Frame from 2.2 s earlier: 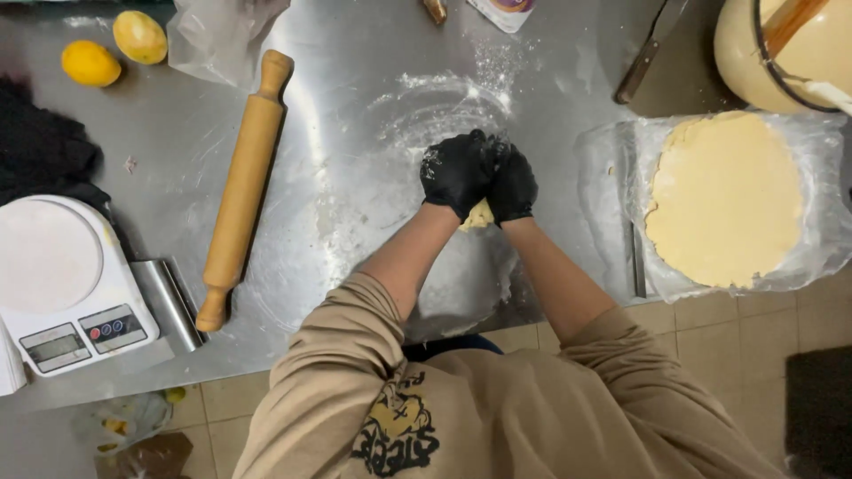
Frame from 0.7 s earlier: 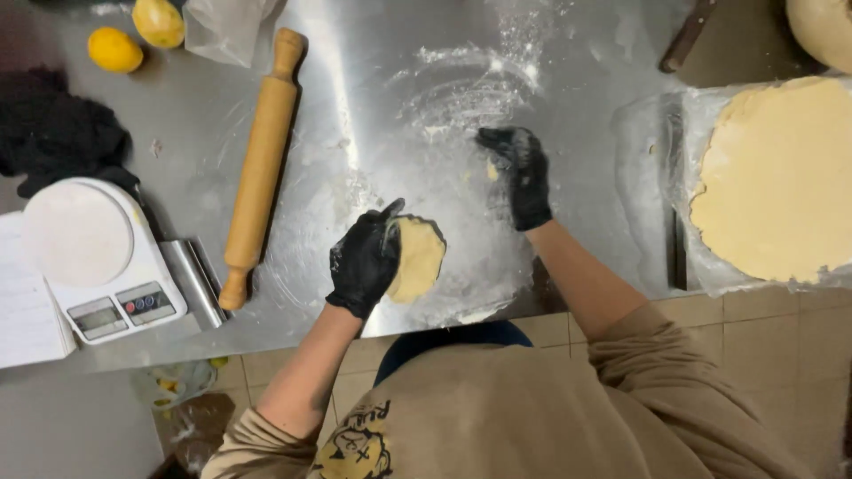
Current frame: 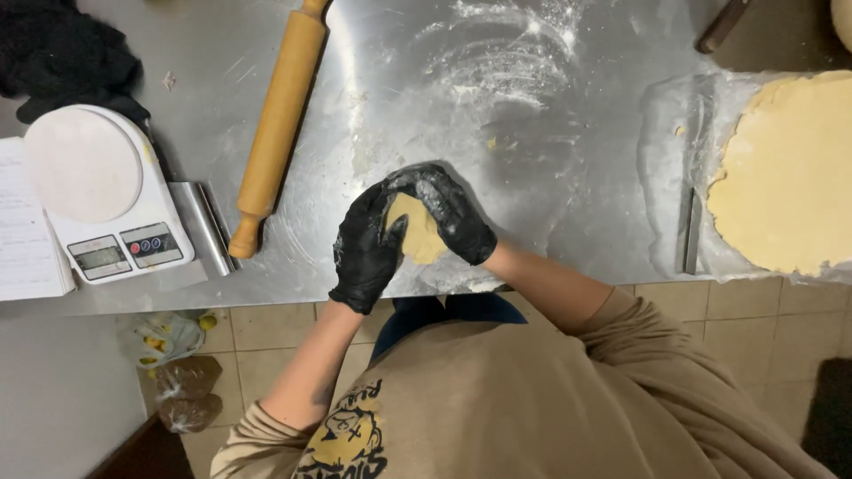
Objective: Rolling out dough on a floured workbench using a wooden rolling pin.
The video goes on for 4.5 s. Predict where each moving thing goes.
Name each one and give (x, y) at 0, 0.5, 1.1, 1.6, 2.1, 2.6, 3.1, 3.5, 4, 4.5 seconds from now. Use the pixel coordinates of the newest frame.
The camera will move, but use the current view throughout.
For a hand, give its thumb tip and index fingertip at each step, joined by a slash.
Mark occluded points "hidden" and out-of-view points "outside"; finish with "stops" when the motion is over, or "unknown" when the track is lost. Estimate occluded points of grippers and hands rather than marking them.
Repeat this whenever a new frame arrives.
small round piece of dough: (415, 226) (420, 216) (417, 230) (422, 206) (413, 199) (408, 185) (412, 195) (408, 201) (412, 207) (412, 199)
left hand: (402, 220)/(391, 192) (395, 194)/(395, 167) (412, 229)/(378, 194) (414, 193)/(377, 151) (437, 206)/(394, 168) (390, 216)/(361, 178) (386, 194)/(371, 175) (408, 216)/(384, 190) (413, 241)/(390, 219) (391, 231)/(371, 209)
right hand: (430, 191)/(410, 173) (489, 161)/(488, 157) (462, 201)/(443, 180) (423, 184)/(413, 163) (385, 161)/(400, 158) (387, 156)/(392, 136) (382, 166)/(398, 142) (370, 185)/(376, 164) (384, 195)/(376, 165) (365, 180)/(376, 168)

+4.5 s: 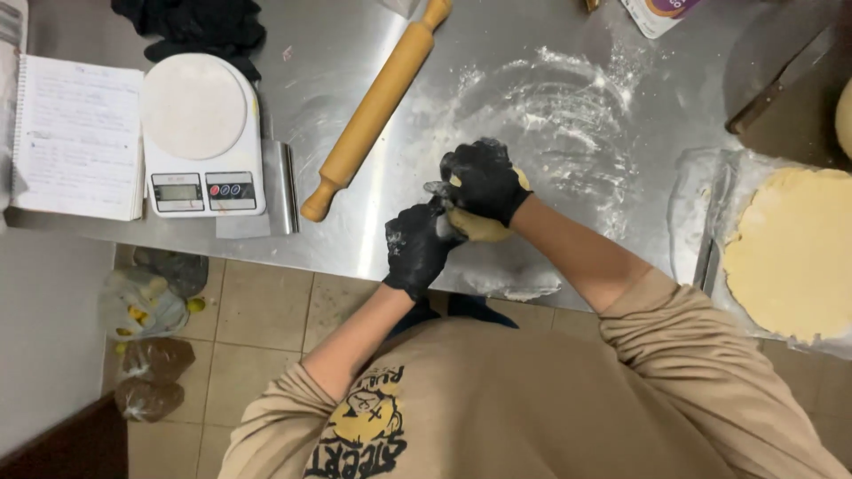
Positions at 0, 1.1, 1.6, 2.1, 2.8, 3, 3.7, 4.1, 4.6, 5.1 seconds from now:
small round piece of dough: (485, 208) (500, 227) (441, 238) (397, 222) (433, 195) (435, 190) (438, 191) (458, 176) (512, 154) (585, 175)
left hand: (461, 233)/(448, 208) (522, 232)/(511, 187) (430, 235)/(420, 183) (396, 232)/(389, 185) (409, 198)/(411, 155) (415, 193)/(416, 156) (418, 188)/(418, 158) (439, 173)/(437, 138) (495, 146)/(492, 121) (585, 154)/(572, 132)
right hand: (441, 181)/(452, 172) (540, 194)/(535, 175) unknown

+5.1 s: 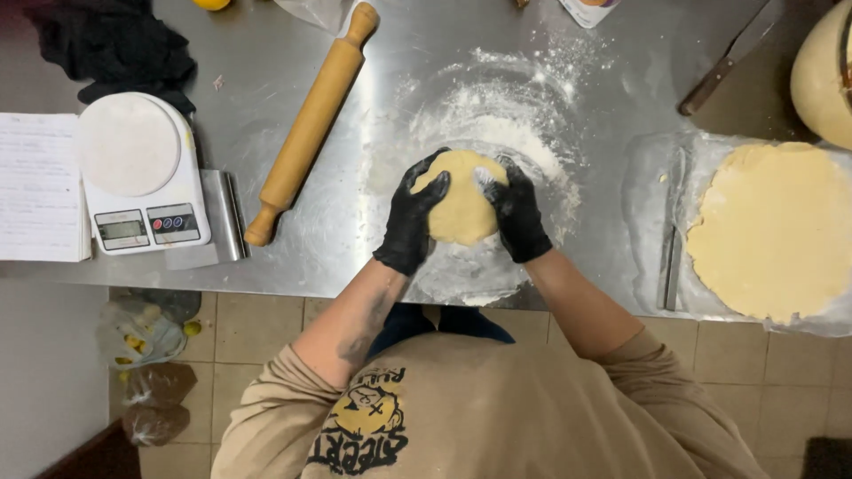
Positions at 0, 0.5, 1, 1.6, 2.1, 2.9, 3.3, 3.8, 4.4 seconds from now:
small round piece of dough: (461, 196) (455, 209) (467, 183) (447, 174) (466, 182) (474, 180) (468, 171) (468, 177) (474, 178)
left hand: (444, 180)/(440, 158) (451, 183)/(447, 169) (404, 160)/(411, 144) (386, 135)/(415, 132) (451, 138)/(457, 146) (464, 134)/(461, 151) (393, 133)/(439, 122) (449, 132)/(454, 130) (454, 122)/(456, 137)
right hand: (483, 191)/(487, 169) (464, 179)/(465, 161) (484, 171)/(490, 138) (460, 191)/(468, 155) (448, 183)/(467, 146) (464, 188)/(472, 143) (474, 182)/(499, 121) (453, 183)/(473, 138) (460, 186)/(483, 149)

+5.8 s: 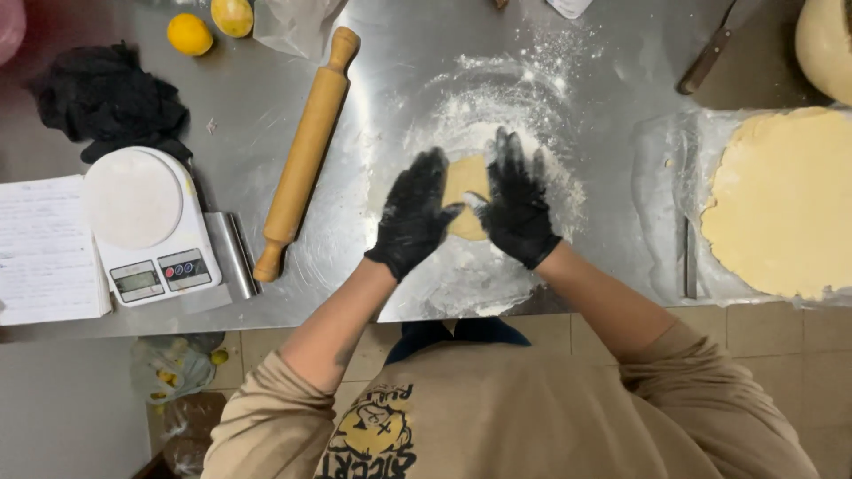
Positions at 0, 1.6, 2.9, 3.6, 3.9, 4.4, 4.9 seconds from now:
small round piece of dough: (467, 197) (414, 218) stops
wooden rolling pin: (306, 154) (271, 148) (430, 219) (454, 186) (459, 264) (447, 186) (444, 219)
left hand: (457, 210)/(439, 155) (239, 264)/(234, 250) (403, 250)/(402, 209) (407, 157)/(352, 106) (432, 284)/(379, 233) (409, 172)/(350, 123) (415, 244)/(355, 187)
right hand: (470, 197)/(490, 147) outside (514, 216)/(503, 172) (535, 138)/(546, 94) (528, 264)/(556, 215) (510, 130)/(532, 83) (525, 205)/(536, 169)

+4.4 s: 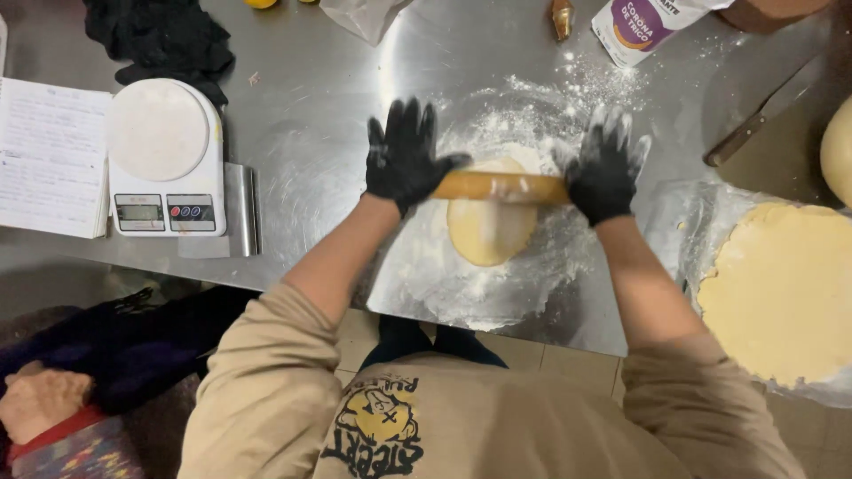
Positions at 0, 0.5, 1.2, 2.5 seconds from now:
small round piece of dough: (491, 213) (491, 213) (457, 227) (478, 241)
wooden rolling pin: (495, 188) (485, 217) (463, 307) (500, 217)
left hand: (473, 160)/(427, 102) (459, 229)/(420, 159) (401, 321)/(414, 290) (466, 149)/(466, 106)
right hand: (566, 153)/(598, 116) (557, 226)/(578, 196) (478, 183)/(485, 159) (590, 218)/(617, 196)

